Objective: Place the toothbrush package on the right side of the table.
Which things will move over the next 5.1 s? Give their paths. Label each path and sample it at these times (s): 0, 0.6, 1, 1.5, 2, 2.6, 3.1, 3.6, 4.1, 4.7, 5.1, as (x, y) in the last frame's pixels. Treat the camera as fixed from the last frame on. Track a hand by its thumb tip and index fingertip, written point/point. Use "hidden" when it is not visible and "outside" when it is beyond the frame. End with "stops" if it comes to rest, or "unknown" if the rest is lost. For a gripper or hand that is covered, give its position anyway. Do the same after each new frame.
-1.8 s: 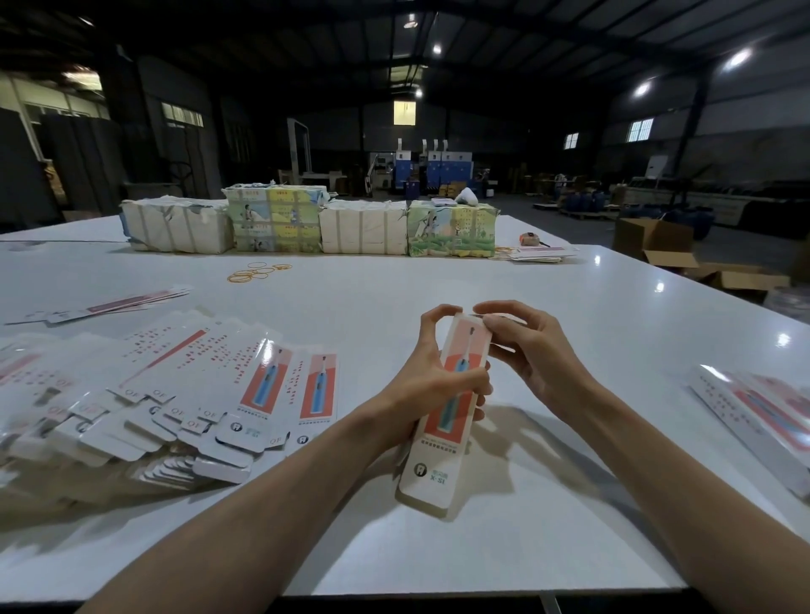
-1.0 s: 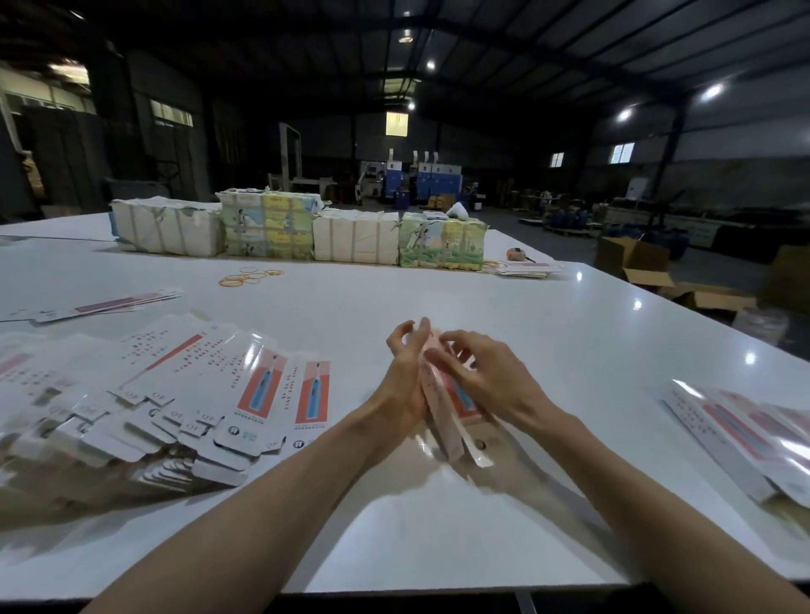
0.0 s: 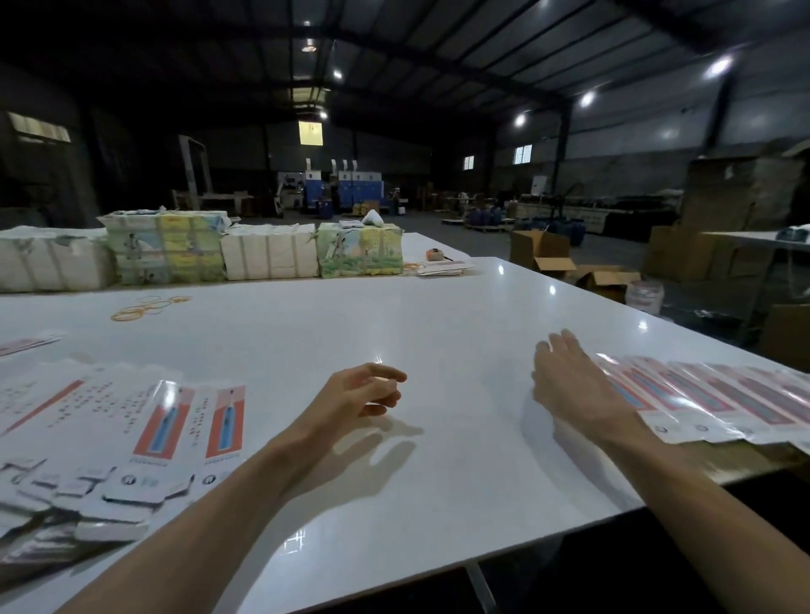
white and red toothbrush package: (607, 398) (586, 389) stops
white and red toothbrush package: (154, 433) (154, 433) (152, 437) (137, 440) (349, 363) (369, 402) (367, 399) (347, 391) (357, 399) (347, 413) (352, 420)
left hand: (393, 383)/(405, 379) (382, 373)/(385, 379) (214, 416)/(168, 371) (166, 403)/(138, 377) (362, 354)/(366, 335) (353, 343)/(389, 370) (370, 339)/(401, 382) (340, 340)/(372, 362) (396, 367)/(354, 313) (390, 384)/(356, 332) (400, 391)/(369, 336)
right hand: (538, 380)/(540, 348) (399, 369)/(394, 365) (401, 363)/(388, 357) (400, 363)/(387, 356) (405, 338)/(398, 327) (386, 333)/(382, 334) (396, 320)/(383, 334) (371, 333)/(376, 307) (368, 337)/(368, 303) (387, 325)/(379, 317) (398, 333)/(384, 329)

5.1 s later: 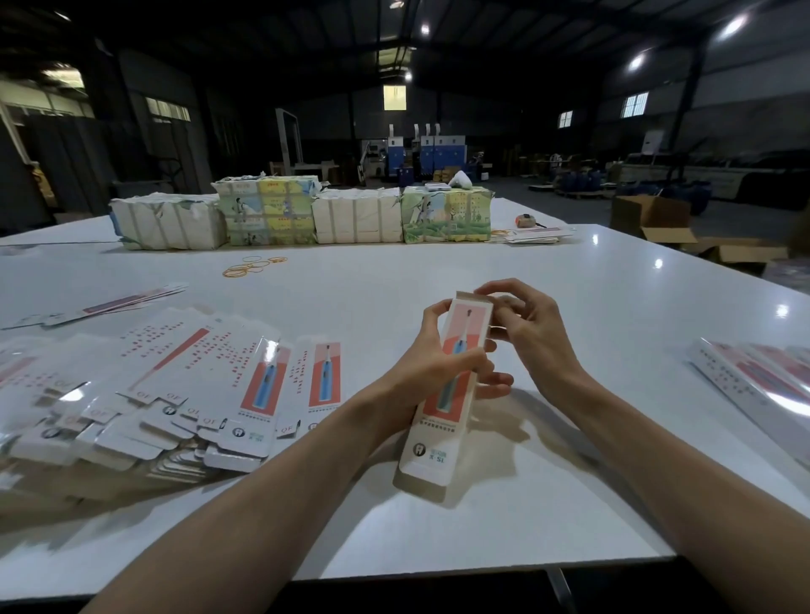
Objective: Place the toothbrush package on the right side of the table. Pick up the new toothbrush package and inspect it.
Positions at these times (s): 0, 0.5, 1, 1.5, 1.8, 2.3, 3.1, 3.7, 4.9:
white and red toothbrush package: (448, 389) (438, 388) (442, 395) (431, 389) (438, 385) (476, 374) outside (747, 383) (747, 383)
white and red toothbrush package: (257, 390) (257, 390) (257, 390) (257, 390) (257, 390) (257, 390) (257, 390) (257, 390) (288, 343)
left hand: (496, 363)/(463, 302) (489, 371)/(466, 300) (491, 382)/(473, 299) (480, 361)/(451, 300) (462, 321)/(444, 302) (437, 294)/(471, 318) (496, 369)/(513, 359) (506, 354)/(461, 397) (312, 307)/(306, 306)
right hand: (495, 300)/(480, 295) (486, 301)/(479, 300) (489, 313)/(481, 313) (471, 309)/(459, 305) (465, 315)/(457, 299) (449, 361)/(450, 317) (699, 385)/(690, 332) (483, 344)/(480, 340) (479, 337)/(464, 343)

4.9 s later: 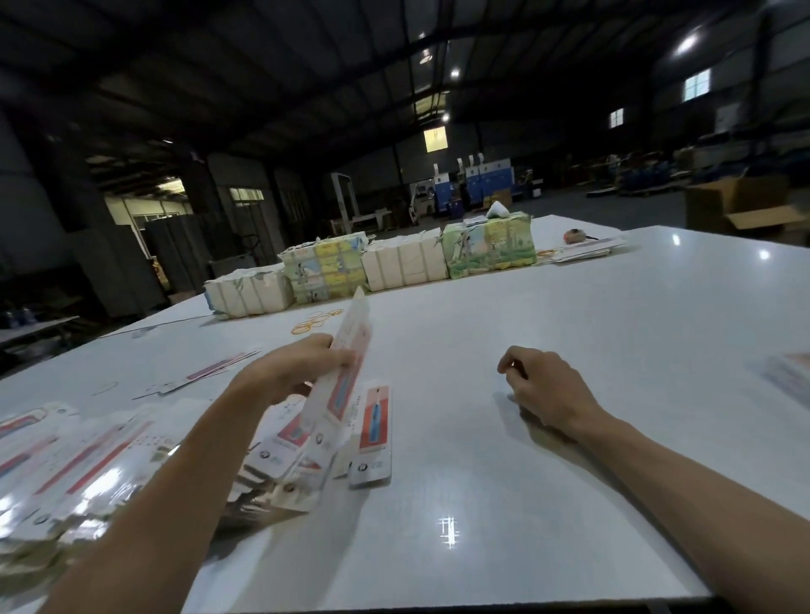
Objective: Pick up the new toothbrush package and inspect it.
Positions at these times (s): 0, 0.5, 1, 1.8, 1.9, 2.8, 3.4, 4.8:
white and red toothbrush package: (335, 392) (480, 393) (482, 408) (482, 403) (483, 395) (480, 387) (479, 412) (481, 425)
left hand: (355, 357)/(352, 357) (452, 334)/(501, 355) (465, 347)/(505, 381) (484, 335)/(515, 381) (487, 340)/(508, 379) (512, 350)/(458, 298) (522, 386)/(480, 324) (527, 403)/(493, 326)
right hand: (516, 368)/(503, 375) (529, 334)/(520, 328) (497, 342)/(488, 329) (507, 315)/(493, 328) (507, 308)/(491, 315) (490, 324)/(493, 290) (521, 306)/(511, 308) (514, 327)/(504, 330)

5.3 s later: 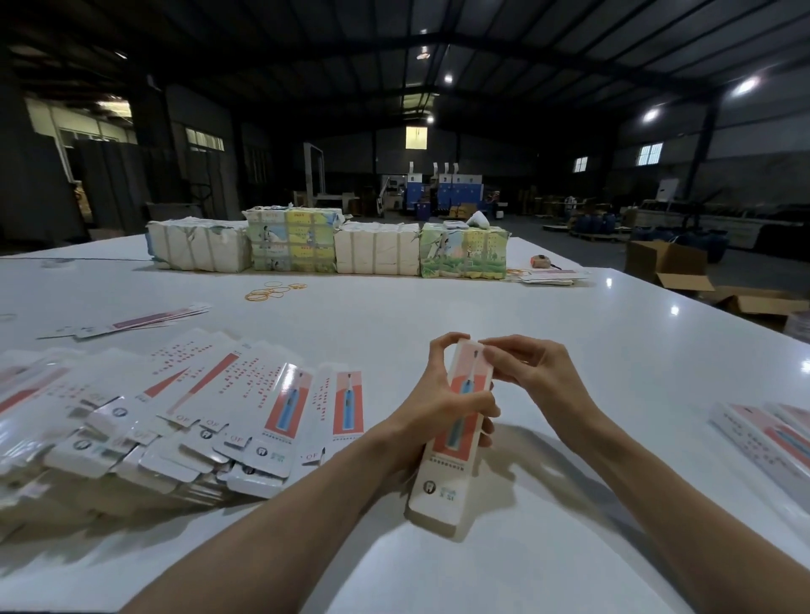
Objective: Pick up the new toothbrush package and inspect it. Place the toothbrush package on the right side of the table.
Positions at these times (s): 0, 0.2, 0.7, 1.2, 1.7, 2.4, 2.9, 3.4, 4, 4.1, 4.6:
white and red toothbrush package: (456, 429) (451, 425) (472, 417) outside (776, 436) stops
white and red toothbrush package: (280, 413) (280, 413) (280, 413) (280, 413) (280, 413) (280, 413) (266, 410) (273, 381) (456, 381) (469, 394) (466, 414)
left hand: (499, 407)/(470, 340) (494, 386)/(465, 339) (445, 330)/(463, 348) (503, 371)/(515, 386) (511, 398)/(522, 400) (491, 377)/(475, 366) (294, 401)/(242, 367) (289, 369)/(276, 355) (462, 365)/(462, 347) (470, 353)/(478, 353) (441, 338)/(470, 371)
right hand: (490, 350)/(481, 347) (482, 351)/(473, 342) (436, 398)/(454, 352) (685, 432)/(689, 398) (654, 393)/(648, 361) (503, 371)/(494, 368) (501, 367)/(489, 367) (502, 371)/(487, 374) (511, 344)/(497, 338) (517, 336)/(508, 325) (472, 347)/(466, 338)

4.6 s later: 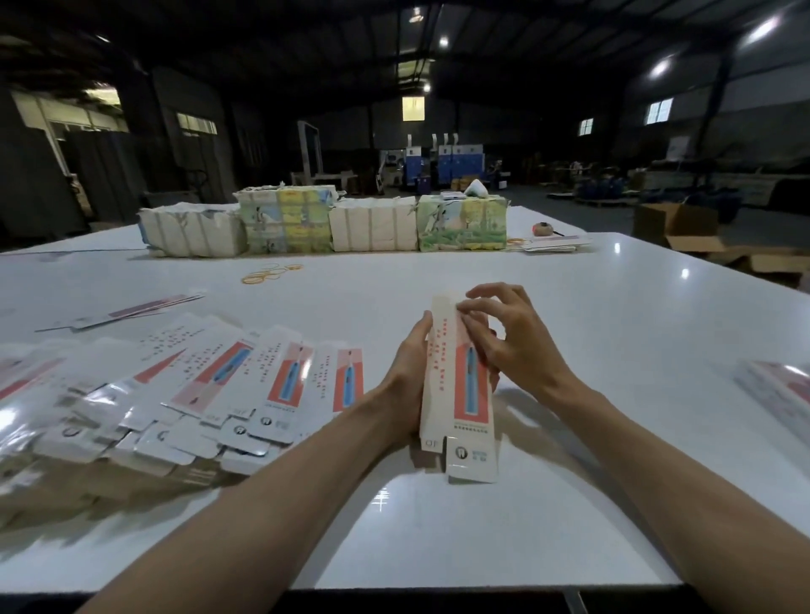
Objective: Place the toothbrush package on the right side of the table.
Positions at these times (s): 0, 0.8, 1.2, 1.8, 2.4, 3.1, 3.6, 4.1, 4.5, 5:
white and red toothbrush package: (461, 386) (434, 369) (452, 369) (449, 382) (452, 393) (451, 398) (445, 398) (441, 399) (450, 380) (597, 377)
left hand: (434, 310)/(464, 343) (437, 300)/(464, 339) (426, 298)/(425, 290) (490, 346)/(446, 286) (499, 367)/(464, 310) (500, 376)/(462, 299) (494, 371)/(460, 301) (490, 362)/(453, 305) (427, 299)/(440, 312) (461, 311)/(483, 327)
right hand: (466, 318)/(460, 309) (464, 301)/(462, 284) (463, 301)/(466, 274) (464, 302)/(461, 292) (489, 307)/(481, 301) (491, 305)/(481, 305) (482, 310)/(472, 306) (477, 312)/(470, 314) (440, 331)/(440, 313) (555, 371)/(560, 316)

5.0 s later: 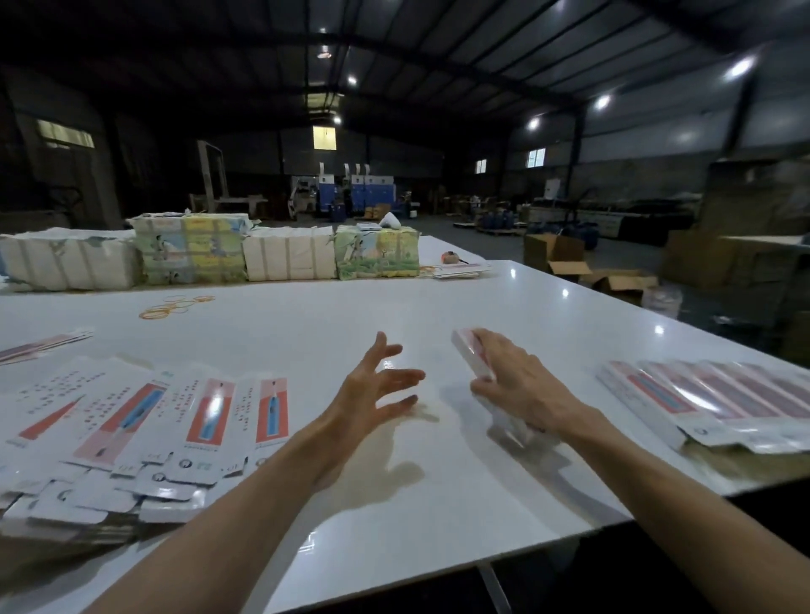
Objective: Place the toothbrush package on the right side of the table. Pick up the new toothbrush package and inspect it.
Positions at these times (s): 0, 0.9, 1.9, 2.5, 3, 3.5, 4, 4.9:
white and red toothbrush package: (496, 382) (617, 382) stops
white and red toothbrush package: (202, 423) (202, 423) (201, 422) (274, 352) (390, 391) (394, 396) (393, 403) (382, 384)
left hand: (386, 335)/(405, 349) (430, 378)/(434, 397) (227, 430)/(167, 376) (286, 336)/(277, 335) (394, 367)/(400, 367) (381, 334)/(410, 360) (387, 331)/(427, 368) (357, 328)/(351, 317)
right hand: (467, 382)/(468, 335) (469, 346)/(469, 337) (423, 358)/(414, 367) (422, 359)/(414, 369) (432, 328)/(425, 322) (403, 338)/(400, 329) (408, 321)/(402, 337) (393, 325)/(401, 304)

